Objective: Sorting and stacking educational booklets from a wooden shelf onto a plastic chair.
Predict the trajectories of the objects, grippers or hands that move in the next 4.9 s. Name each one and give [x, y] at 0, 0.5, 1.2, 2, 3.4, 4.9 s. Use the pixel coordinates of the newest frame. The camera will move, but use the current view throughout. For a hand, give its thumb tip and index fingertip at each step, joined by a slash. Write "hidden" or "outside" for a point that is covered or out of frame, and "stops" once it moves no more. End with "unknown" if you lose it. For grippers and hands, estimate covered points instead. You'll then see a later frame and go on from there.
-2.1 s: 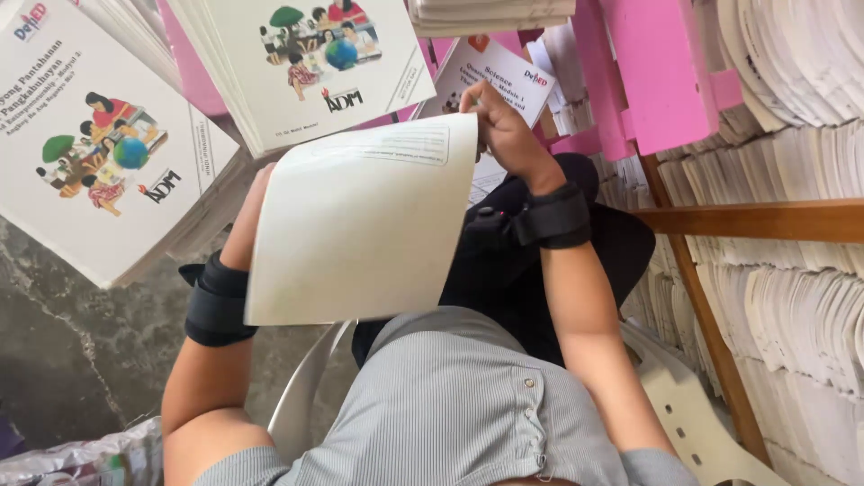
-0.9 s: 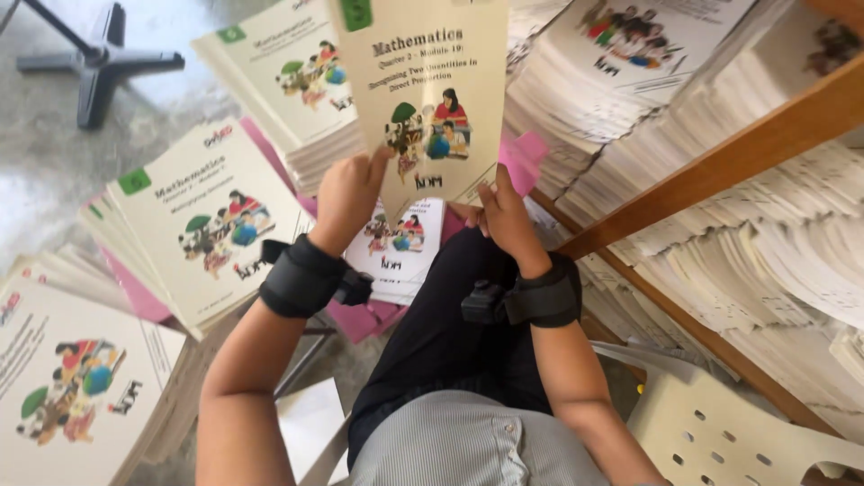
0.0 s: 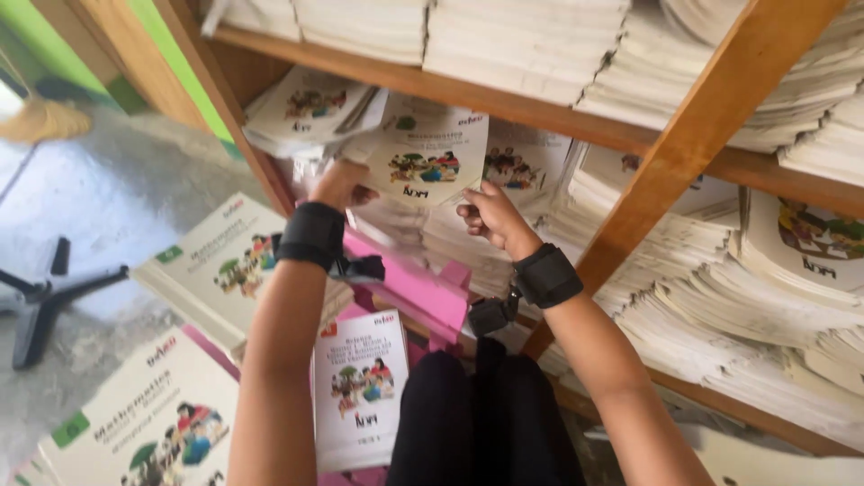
Mathematics booklet on direct proportion: [427, 153] [420, 94] [409, 104] hidden hidden [389, 145]
Mathematics booklet on multiplying decimals: [155, 432] [155, 432] [155, 432] [155, 432] [230, 399] [288, 251]
left hand: [368, 171]/[367, 175] [362, 120]/[348, 122] [357, 117]/[371, 118] [289, 410]/[280, 392] outside [273, 352]/[229, 328]
right hand: [464, 190]/[472, 179] [442, 136]/[471, 122] [438, 147]/[463, 124] [320, 377]/[300, 345] [309, 413]/[303, 390] [372, 293]/[362, 259]

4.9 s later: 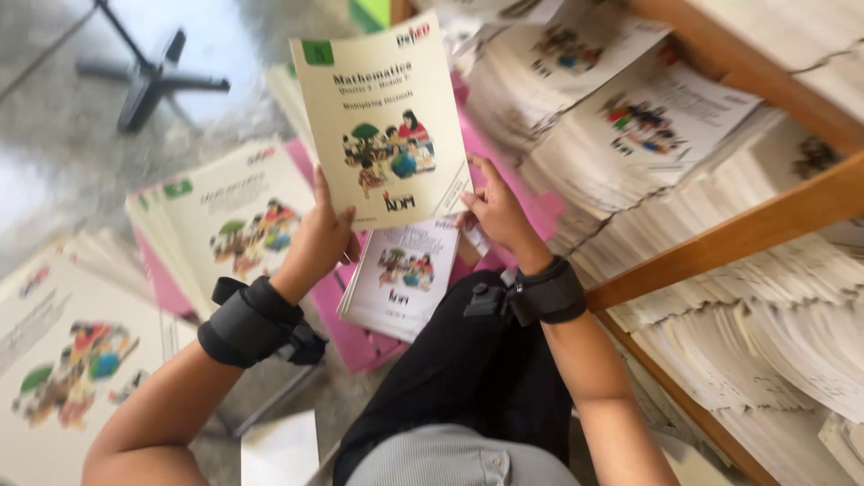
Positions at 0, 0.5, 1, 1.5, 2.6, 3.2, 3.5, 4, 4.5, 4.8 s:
Mathematics booklet on multiplying decimals: [382, 124] [524, 85] [567, 48] [550, 43] [563, 53] hidden hidden hidden hidden hidden
stack of Edukasyong Pantahanan booklets: [74, 364] [74, 364] [74, 364] [74, 364] [74, 364] [74, 364] [74, 364] [98, 359] [96, 359] [114, 385]
Edukasyong Pantahanan ICT booklet: [70, 364] [70, 364] [70, 364] [70, 364] [70, 364] [70, 364] [70, 364] [78, 371] [71, 375] [89, 403]
left hand: [352, 209]/[319, 168] [483, 122]/[466, 78] [501, 49]/[488, 38] [499, 20]/[481, 9] [461, 61]/[447, 46] [282, 199]/[263, 174] [61, 355]/[62, 341] [43, 429]/outside [55, 430]/outside [98, 481]/[42, 468]
right hand: [463, 192]/[465, 154] [569, 146]/[582, 119] [596, 108]/[613, 90] [588, 74]/[611, 61] [557, 94]/[573, 95] [453, 159]/[462, 154] [341, 230]/[343, 228] [237, 359]/[240, 358] [206, 349]/[219, 318] [222, 340]/[226, 347]

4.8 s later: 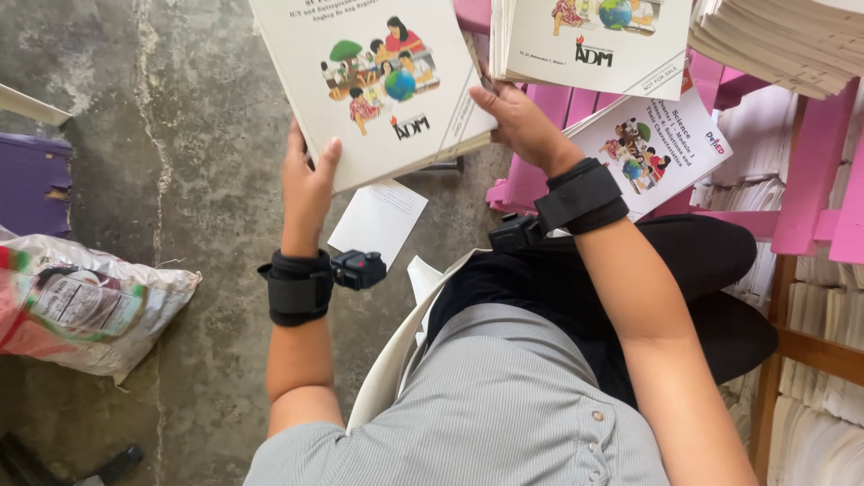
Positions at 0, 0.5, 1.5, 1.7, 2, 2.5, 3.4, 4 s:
stack of Edukasyong Pantahanan booklets: [375, 74] [384, 78] [381, 109] [412, 95] [531, 69] [778, 175] outside outside
Edukasyong Pantahanan ICT booklet: [374, 68] [389, 75] [384, 111] [419, 96] [563, 71] [843, 186] outside outside
left hand: [334, 148]/[303, 111] [350, 160]/[313, 119] [364, 186]/[308, 148] [394, 187]/[357, 143] [479, 151]/[444, 70] [668, 203]/[706, 108] outside outside
right hand: [478, 89]/[464, 103] [470, 122]/[492, 95] [474, 157]/[493, 121] [520, 150]/[537, 113] [640, 144]/[671, 101] [850, 294]/outside outside outside

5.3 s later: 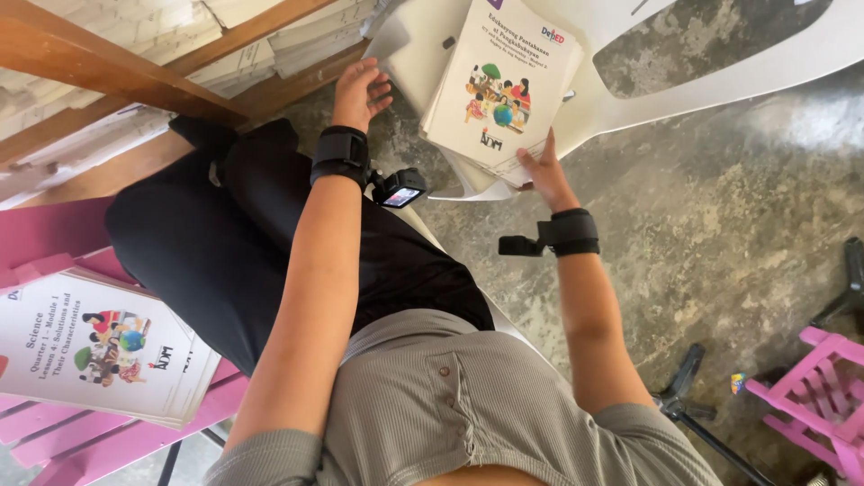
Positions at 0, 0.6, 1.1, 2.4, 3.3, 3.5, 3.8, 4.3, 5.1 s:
stack of Edukasyong Pantahanan booklets: [502, 88] [468, 140] stops
Edukasyong Pantahanan ICT booklet: [506, 81] [533, 82] [596, 13] hidden hidden hidden hidden hidden hidden
Edukasyong Pantahanan booklet with double-printed cover: hidden hidden [469, 128] [469, 128] [469, 128] [469, 128] [469, 128] [469, 128] [500, 73]
left hand: [373, 72]/[374, 61] [339, 57]/[339, 43] outside unknown
right hand: [520, 152]/[548, 122] [570, 154]/[570, 149] [621, 120]/[629, 106] outside unknown

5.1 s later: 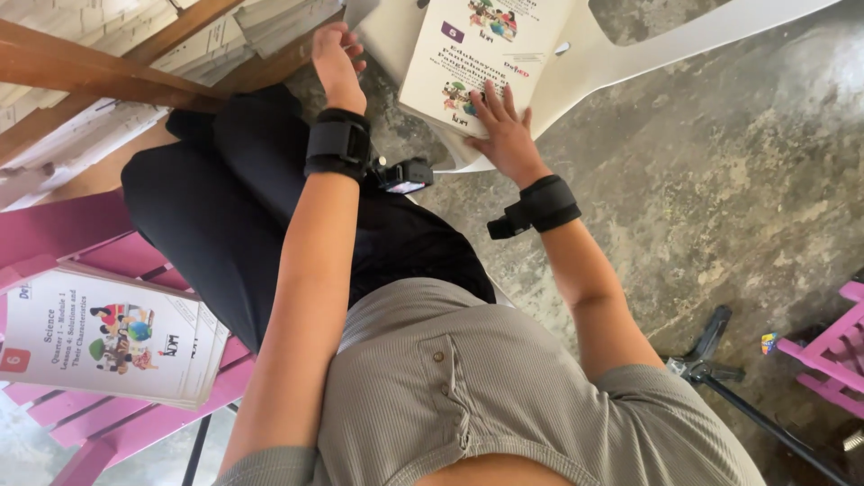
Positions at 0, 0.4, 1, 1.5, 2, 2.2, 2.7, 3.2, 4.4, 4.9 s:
Edukasyong Pantahanan booklet with double-printed cover: [483, 47] [469, 44] [473, 50] [470, 54] [464, 49] [459, 43] [501, 24] outside hidden hidden
left hand: [333, 33]/[342, 24] [385, 41]/[392, 48] [402, 61]/[401, 54] [396, 58]/[397, 53] [389, 45]/[396, 29] [394, 41]/[401, 23] [442, 22]/outside outside unknown
right hand: [464, 140]/[472, 89] [468, 130]/[454, 108] [470, 119]/[461, 114] [511, 116]/[513, 104] [498, 110]/[504, 93] [502, 100]/[510, 76] [501, 86]/[510, 52] [498, 49]/outside unknown

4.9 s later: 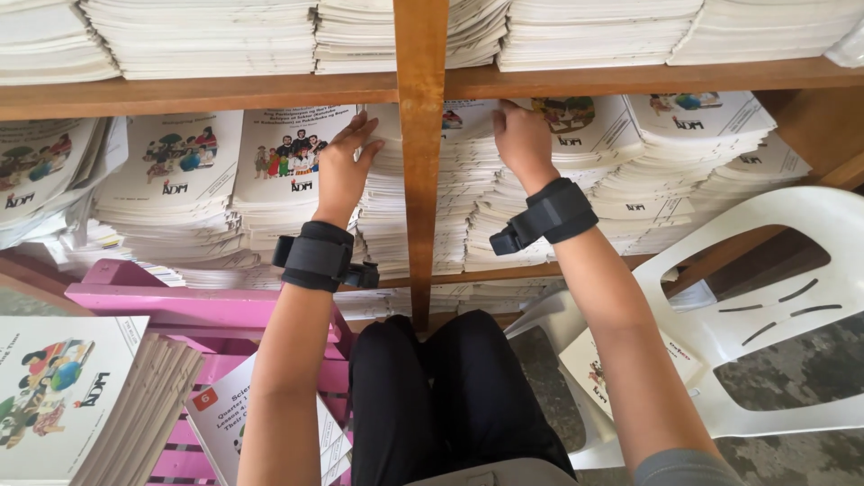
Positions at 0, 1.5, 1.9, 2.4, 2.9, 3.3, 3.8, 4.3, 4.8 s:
Edukasyong Pantahanan booklet with double-printed cover: [456, 119] [461, 116] [474, 127] hidden hidden hidden hidden hidden hidden
Edukasyong Pantahanan booklet with two purple 5 labels: [605, 371] [605, 371] [605, 371] [605, 371] [623, 323] [629, 319] [632, 311] [619, 314] [622, 315]
left hand: [384, 143]/[378, 121] [373, 143]/[374, 128] [403, 199]/[422, 187] [520, 246]/[539, 246] [529, 291]/[538, 284] [549, 305]/[552, 306] [588, 313]/[583, 325] [576, 325]/[576, 318] [580, 319]/[577, 308]
right hand: [493, 116]/[496, 109] [475, 136]/[504, 102] [564, 209]/[562, 199] [581, 332]/[592, 311] [583, 373]/[586, 339] [593, 364]/[588, 354] [599, 333]/[595, 333] [649, 343]/[652, 332] [651, 361]/[646, 357]

